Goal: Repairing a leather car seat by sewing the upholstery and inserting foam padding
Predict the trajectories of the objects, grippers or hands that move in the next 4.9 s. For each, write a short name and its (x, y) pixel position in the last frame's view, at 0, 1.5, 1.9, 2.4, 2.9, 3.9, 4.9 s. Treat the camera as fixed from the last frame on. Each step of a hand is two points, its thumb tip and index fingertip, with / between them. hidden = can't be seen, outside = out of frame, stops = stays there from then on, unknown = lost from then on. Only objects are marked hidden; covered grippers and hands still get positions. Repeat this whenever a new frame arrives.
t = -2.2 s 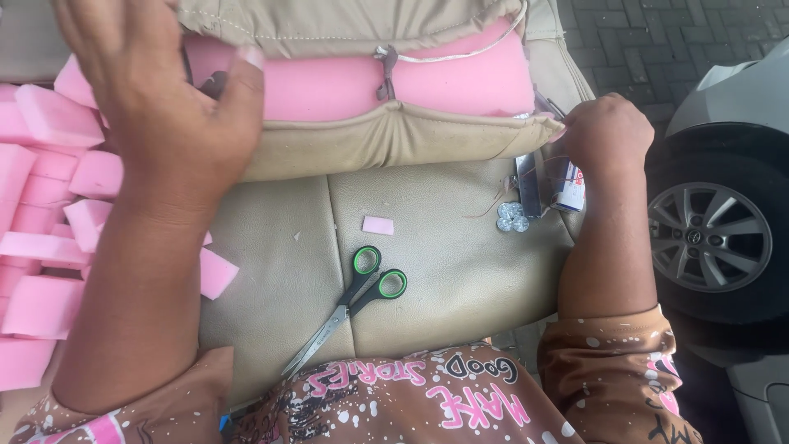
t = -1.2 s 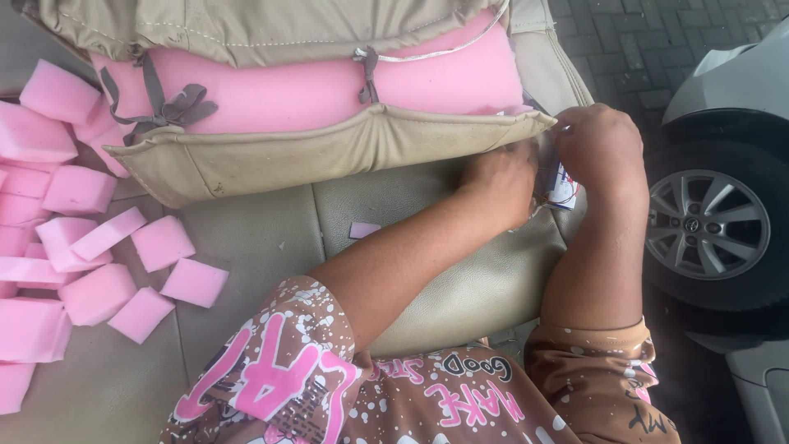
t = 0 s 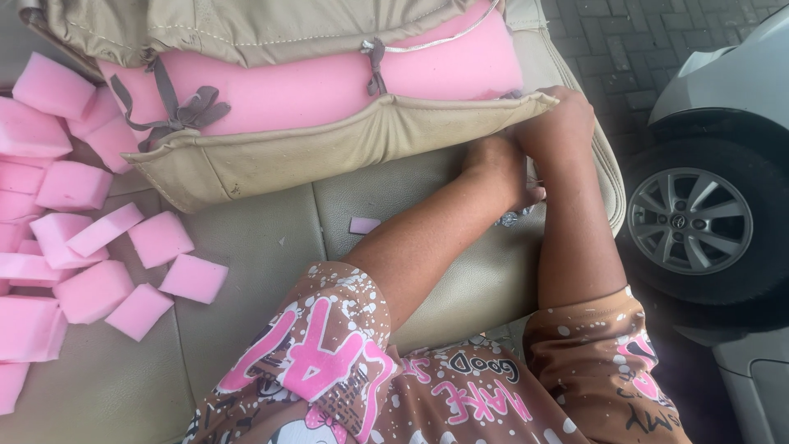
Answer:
beige leather seat cover: (327, 86) (302, 21) (297, 7) (294, 7) (302, 15) (308, 11) (318, 7)
left hand: (551, 191)/(521, 146) (306, 164)/(285, 133) (331, 66)/(354, 17) (359, 94)/(383, 54) (357, 86)/(370, 73) (363, 84)/(375, 75) (422, 127)/(410, 105)
right hand: (530, 117)/(528, 113) (437, 157)/(452, 138) (381, 73)/(388, 74) (421, 57)/(426, 62) (393, 92)/(391, 63) (414, 93)/(402, 81) (551, 100)/(540, 83)

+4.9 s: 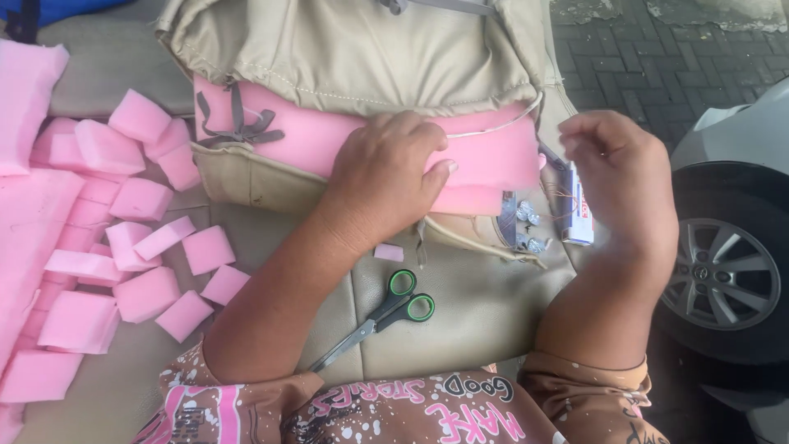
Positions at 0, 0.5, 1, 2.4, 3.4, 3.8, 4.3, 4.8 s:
beige leather seat cover: (370, 68) (361, 78) (392, 87) (384, 98) (349, 86) (371, 101) (364, 92) (366, 96)
left hand: (450, 169)/(441, 150) (473, 217)/(475, 186) outside/(367, 0) (378, 36)/(379, 30) (229, 9)/(232, 21) (217, 134)/(229, 115) (226, 160)/(222, 148) (220, 159)/(225, 129)
right hand: (568, 151)/(559, 136) (552, 130)/(559, 122) (395, 2)/outside (408, 36)/(394, 27) (377, 26)/(384, 33) (295, 140)/(283, 129) (265, 123)/(271, 124) (267, 150)/(241, 124)

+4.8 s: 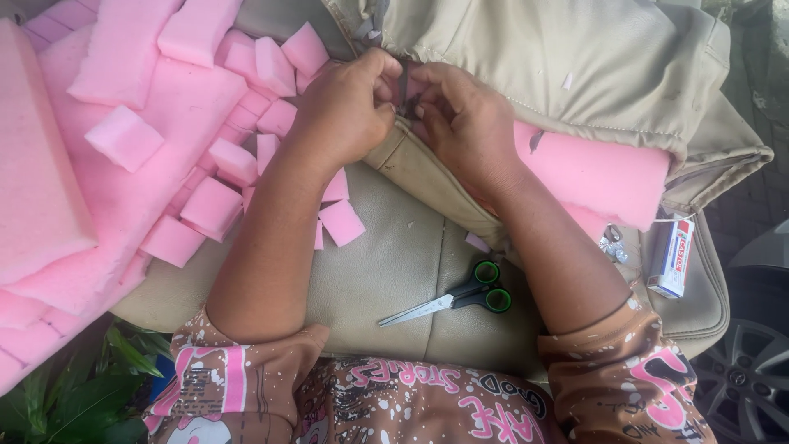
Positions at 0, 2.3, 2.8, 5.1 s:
beige leather seat cover: (542, 86) (511, 215) (533, 207) (501, 210)
pink foam sheet with yellowed edge: (573, 166) (573, 166) (523, 89) (526, 38)
pink foam sheet with ragged edge: (557, 186) (557, 186) (557, 186) (517, 99)
left hand: (381, 104)/(396, 79) (430, 208)/(430, 191) (455, 46)/outside (439, 69)/(417, 107)
right hand: (425, 109)/(420, 78) (533, 10)/(556, 8) (503, 98)/(531, 22) outside

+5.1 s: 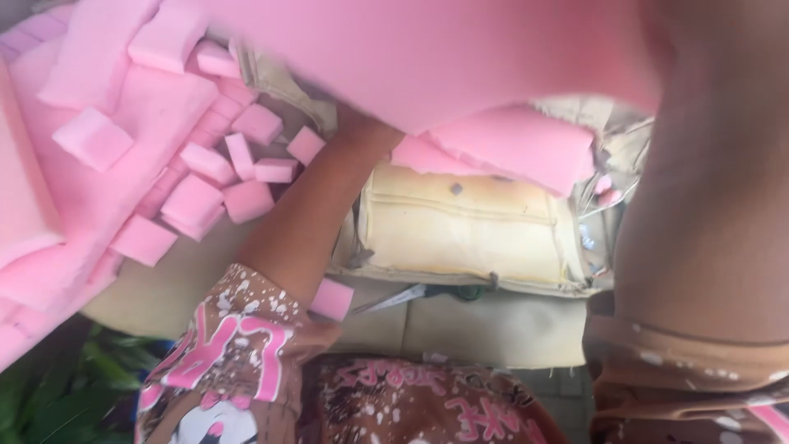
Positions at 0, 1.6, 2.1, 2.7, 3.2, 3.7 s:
beige leather seat cover: (475, 210) hidden (428, 204) (464, 137) (448, 123) (497, 131)
pink foam sheet with yellowed edge: (444, 43) (180, 85) stops
pink foam sheet with ragged edge: (456, 99) (159, 208) stops
bunch of pink foam sheets: (499, 148) (506, 58) (531, 149) (615, 62) (527, 15) (546, 14)
right hand: (724, 151)/(719, 86) (520, 86)/(543, 31) (608, 188)/(595, 175) (712, 45)/(685, 35) (571, 10)/(566, 6) (409, 44)/(408, 21)

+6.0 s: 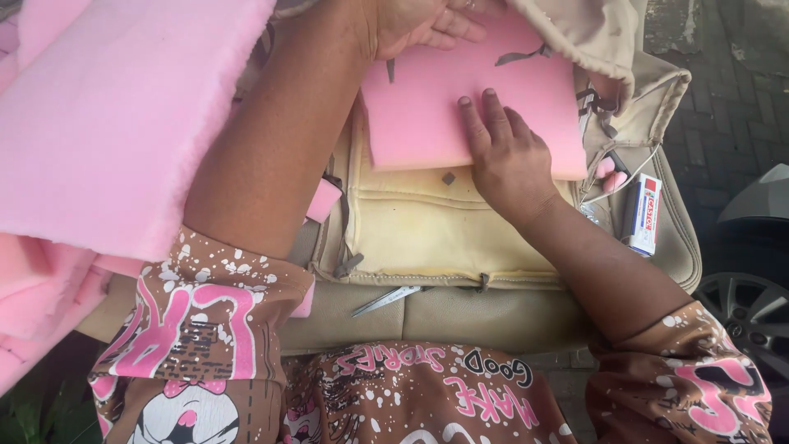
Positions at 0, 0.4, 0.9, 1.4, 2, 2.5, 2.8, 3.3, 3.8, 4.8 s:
beige leather seat cover: (481, 185) (491, 155) (487, 97) (482, 93) (477, 99) (477, 106) (479, 101) (479, 109) stops
pink foam sheet with yellowed edge: (469, 92) (453, 99) (430, 115) (423, 127) (429, 153) stops
pink foam sheet with ragged edge: (117, 123) (117, 123) (117, 123) (117, 123) (117, 123) (117, 123) (117, 123) (117, 123) (115, 128) (56, 92)
small pink foam block: (304, 300) (304, 300) (304, 300) (304, 300) (304, 300) (303, 257) (302, 233) hidden hidden hidden
small pink foam block: (322, 200) (322, 200) (322, 200) (322, 200) (283, 187) (307, 216) stops
left hand: outside outside/(495, 1) (328, 66)/(337, 71) (310, 42)/(320, 67) (332, 80)/(316, 72) (328, 98)/(324, 103) (326, 105)/(328, 91) (371, 244)/(335, 172) outside (174, 358)/(154, 321)
right hand: (493, 142)/(467, 100) (444, 149)/(433, 98) (443, 135)/(445, 91) (431, 151)/(429, 116) (284, 209)/(270, 156) (258, 342)/(264, 316) (316, 238)/(312, 219) (308, 173)/(274, 136) (204, 120)/(214, 109) (202, 100)/(245, 74)

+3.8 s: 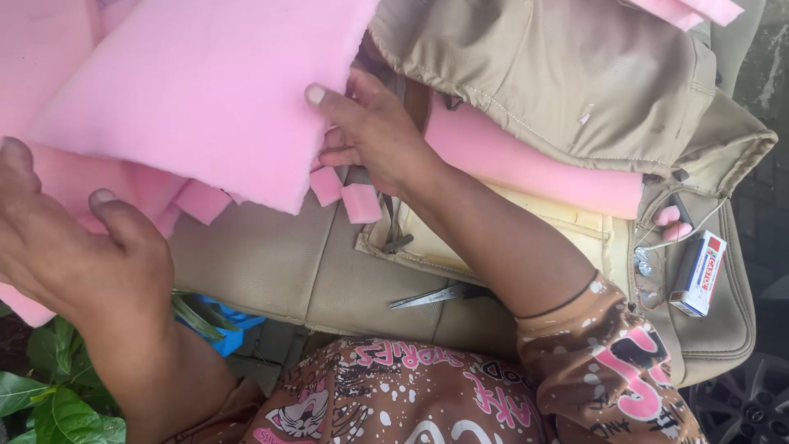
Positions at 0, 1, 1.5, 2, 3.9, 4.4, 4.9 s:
beige leather seat cover: (561, 130) (561, 130) (561, 130) (561, 130) hidden hidden (594, 85)
pink foam sheet with ragged edge: (216, 86) (173, 44) (179, 49) (411, 103) (599, 75) (557, 100) (578, 132)
left hand: (101, 202)/(9, 151) (241, 308)/(229, 270) (304, 215)/(308, 154) (397, 235)/(437, 221) unknown
right hand: (312, 91)/(313, 84) (313, 73)/(343, 56) (301, 14)/(308, 18) (570, 186)/(643, 126) (709, 138)/(717, 77) (529, 171)/(525, 130) (422, 96)/(422, 95)

